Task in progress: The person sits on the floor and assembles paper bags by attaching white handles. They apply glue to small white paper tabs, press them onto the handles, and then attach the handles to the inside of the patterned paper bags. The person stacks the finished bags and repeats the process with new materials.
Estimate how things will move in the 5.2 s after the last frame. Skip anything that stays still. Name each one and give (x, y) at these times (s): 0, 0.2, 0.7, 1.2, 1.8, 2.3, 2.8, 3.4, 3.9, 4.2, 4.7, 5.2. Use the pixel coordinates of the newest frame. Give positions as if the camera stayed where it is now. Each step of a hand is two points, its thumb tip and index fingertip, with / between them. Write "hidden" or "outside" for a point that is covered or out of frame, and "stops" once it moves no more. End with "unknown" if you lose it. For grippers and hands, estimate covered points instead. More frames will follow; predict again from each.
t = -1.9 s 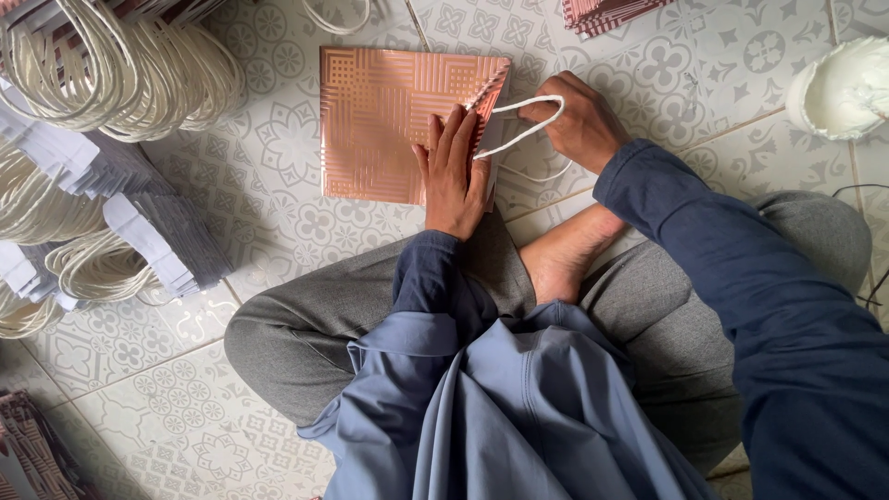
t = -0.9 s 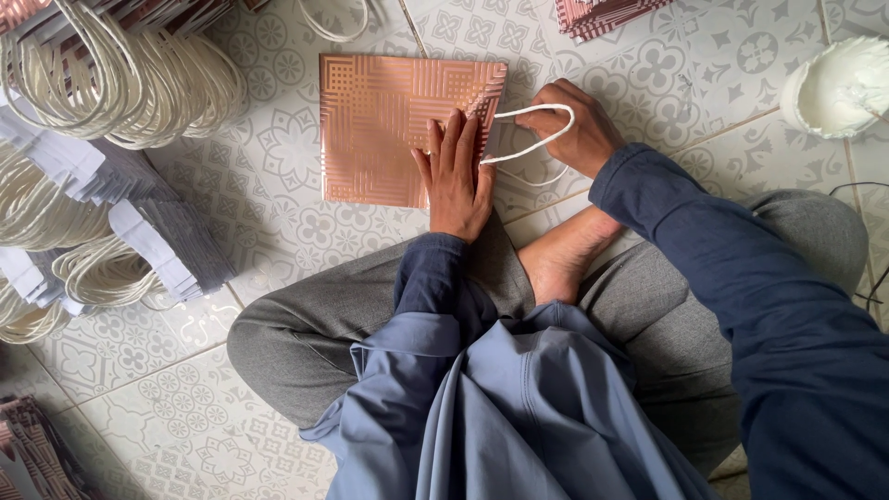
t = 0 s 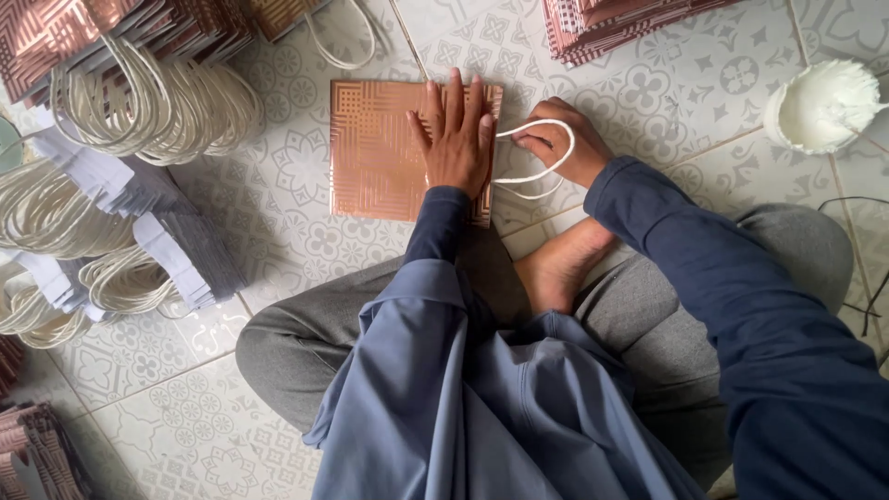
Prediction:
copper patterned paper bag with handles: (414, 150) (408, 147) (411, 149) (411, 153) (407, 153) (401, 142) (407, 154) (402, 163) (327, 57) outside outside outside
left hand: (485, 116)/(474, 78) (490, 122)/(479, 81) (492, 124)/(484, 83) (491, 130)/(488, 86) (498, 128)/(492, 85) (496, 131)/(493, 87) (484, 122)/(483, 91) (450, 214)/(434, 209) (339, 150)/(339, 137) outside (248, 9)/(256, 36) (313, 7)/(279, 1)
right hand: (515, 138)/(516, 134) (514, 135)/(513, 132) (527, 135)/(522, 125) (532, 181)/(536, 171) (545, 197)/(543, 193) (448, 155)/(453, 94) (470, 82)/(465, 55) (465, 107)/(463, 90) (465, 55)/outside outside outside outside

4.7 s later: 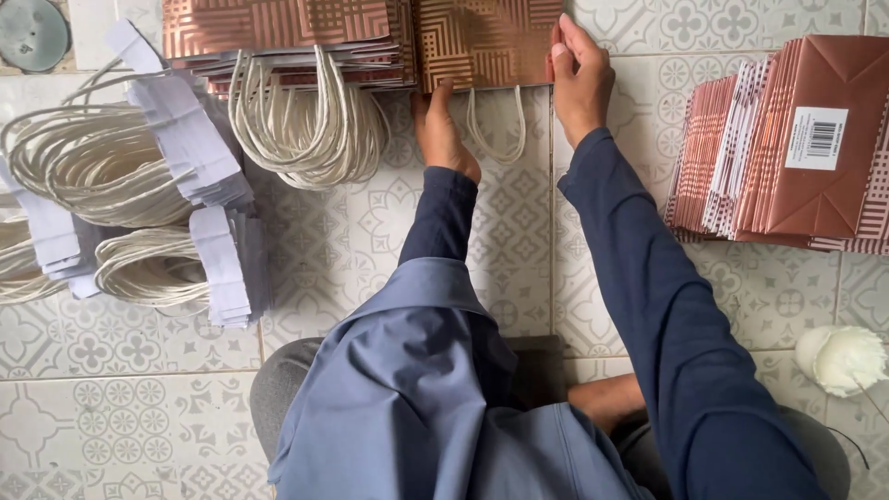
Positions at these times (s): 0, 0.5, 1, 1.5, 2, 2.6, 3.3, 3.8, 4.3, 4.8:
copper patterned paper bag with handles: (489, 39) (504, 51) stops
pink patterned paper bag with barcode: (840, 139) (840, 139) (832, 140) (878, 172) (797, 182) (542, 240) stops
white cord handle with paper tab: hidden hidden hidden hidden hidden hidden hidden (193, 274) (164, 294) (460, 370)
white cord handle with paper tab: hidden hidden hidden hidden hidden hidden hidden hidden (166, 298) (458, 377)
left hand: (446, 81)/(412, 88) (530, 127)/(483, 93) (776, 207)/(745, 150) (800, 201)/(797, 154) (680, 231)/(658, 171) (449, 256)/(445, 227) (275, 304)/(243, 287) (144, 286)/(115, 278) (100, 317)/(79, 317) (392, 327)/(385, 294)
right hand: (562, 49)/(565, 19) (615, 107)/(641, 59) outside outside outside (602, 307)/(610, 274) (418, 346)/(401, 316) (251, 317)/(260, 266) (230, 319)/(236, 295) (534, 383)/(535, 396)

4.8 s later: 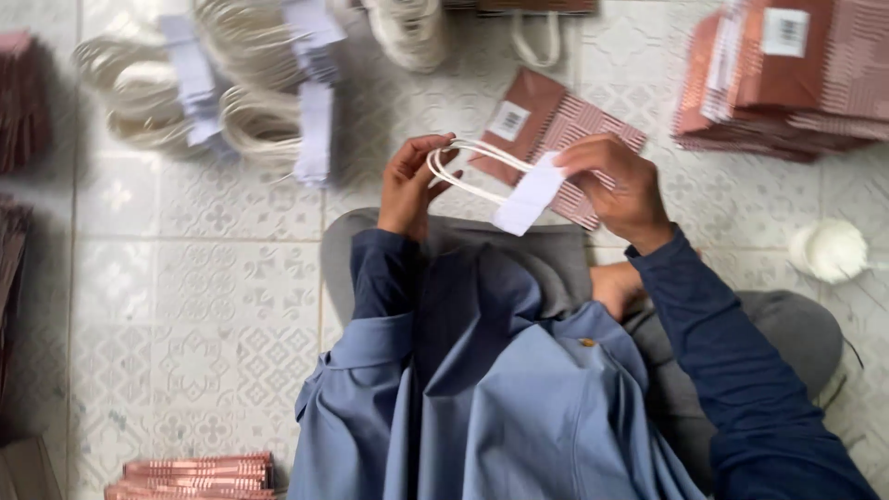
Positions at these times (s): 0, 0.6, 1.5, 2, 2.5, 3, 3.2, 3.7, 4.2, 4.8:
white cord handle with paper tab: (500, 183) (756, 205) (689, 197) (682, 204) (684, 204) (688, 203) (683, 204) (681, 206) (683, 206) (696, 196)
white cord handle with paper tab: (499, 187) (777, 204) (711, 195) (701, 202) (705, 204) (708, 202) (700, 203) (700, 205) (704, 205) (717, 198)
thin glue stick: (875, 265) (875, 265) (875, 265) (879, 277) outside (748, 200) (720, 227) (741, 201) (737, 202) (779, 216)
left hand: (446, 157)/(441, 135) (737, 256)/(738, 261) (665, 207)/(691, 198) (673, 211)/(677, 208) (676, 210)/(683, 210) (685, 208)/(684, 209) (677, 211)/(676, 212) (679, 214)/(676, 214) (683, 212)/(683, 210) (697, 198)/(698, 202)
right hand: (561, 169)/(561, 172) (833, 231)/(830, 236) (871, 305)/outside outside outside (784, 194)/(785, 191) (754, 224)/(746, 222) (776, 200)/(769, 198) (779, 190)/(777, 191) (857, 217)/(851, 215)

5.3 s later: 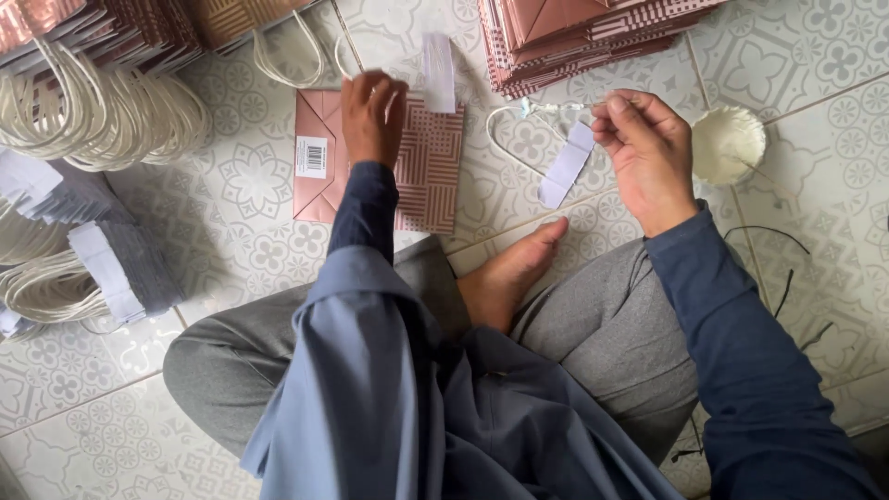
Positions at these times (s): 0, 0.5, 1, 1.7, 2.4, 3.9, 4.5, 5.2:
white cord handle with paper tab: (408, 67) (472, 115) (464, 124) (464, 124) (464, 124) (464, 124) (464, 124) (467, 133)
white cord handle with paper tab: (542, 153) (542, 153) (541, 157) (543, 161) (542, 159) (546, 155) (542, 165) (543, 172)
thin glue stick: (563, 107) (589, 149) (582, 163) (580, 197) (563, 201) (771, 158) (772, 153) (782, 162)
left hand: (401, 90)/(402, 89) (484, 152)/(513, 125) (530, 182)/(528, 178) (536, 177)/(530, 175) (537, 176)/(533, 173) (533, 178)/(536, 173) (527, 181)/(531, 181) (468, 181)/(461, 172)
right hand: (616, 103)/(612, 100) (615, 132)/(611, 133) (603, 140)/(598, 141) (600, 194)/(585, 196) (577, 219)/(565, 217) (821, 162)/(800, 154) (828, 137)/(824, 120) (842, 139)/(847, 131)

